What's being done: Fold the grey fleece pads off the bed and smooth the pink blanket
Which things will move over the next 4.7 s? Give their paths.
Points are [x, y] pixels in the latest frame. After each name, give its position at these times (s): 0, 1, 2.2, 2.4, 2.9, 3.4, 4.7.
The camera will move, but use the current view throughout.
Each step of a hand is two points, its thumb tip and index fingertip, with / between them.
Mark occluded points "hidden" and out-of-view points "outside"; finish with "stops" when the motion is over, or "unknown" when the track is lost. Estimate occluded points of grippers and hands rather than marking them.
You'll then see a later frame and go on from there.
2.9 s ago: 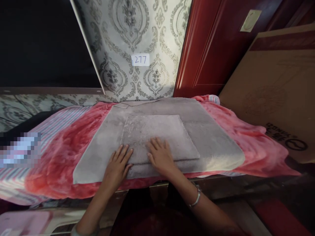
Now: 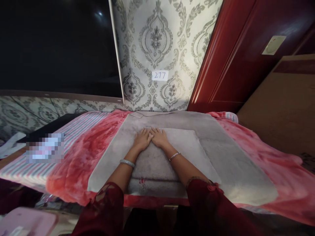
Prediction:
left hand: [151, 135]/[150, 130] [149, 137]/[148, 130] [150, 146]/[154, 144] [135, 139]/[153, 136] [162, 162]/[158, 148] [158, 167]/[158, 155] [142, 161]/[140, 150]
right hand: [150, 135]/[149, 130] [149, 147]/[150, 137] [164, 158]/[161, 152] [167, 154]/[162, 148] [164, 166]/[162, 154] [180, 174]/[177, 160] [211, 179]/[208, 165]

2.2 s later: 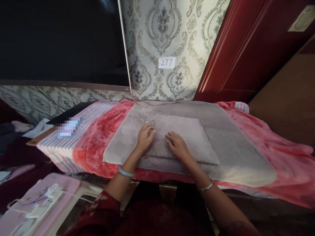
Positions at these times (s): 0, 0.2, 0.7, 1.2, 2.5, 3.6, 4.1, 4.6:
small grey fleece pad: [177, 138] [177, 138] [177, 138] [177, 138] [177, 138] [173, 133] [176, 134] [169, 135]
left hand: [154, 128]/[157, 128] [140, 121]/[156, 119] [165, 143]/[161, 131] [161, 147]/[161, 138] [147, 142]/[145, 133] unknown
right hand: [166, 140]/[164, 135] [169, 136]/[165, 131] [166, 147]/[165, 138] [180, 153]/[179, 142] [209, 160]/[208, 149] [211, 146]/[212, 138] [215, 146]/[213, 143] [203, 150]/[199, 140]

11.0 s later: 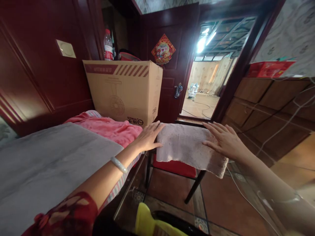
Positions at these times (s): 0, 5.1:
large grey fleece pad: [52, 170] outside
right hand: [202, 140]/[201, 123] outside

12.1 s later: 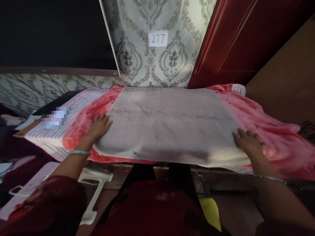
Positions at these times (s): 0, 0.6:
left hand: [112, 121]/[110, 117] [116, 134]/[115, 125]
right hand: [234, 131]/[238, 129] [221, 140]/[220, 133]

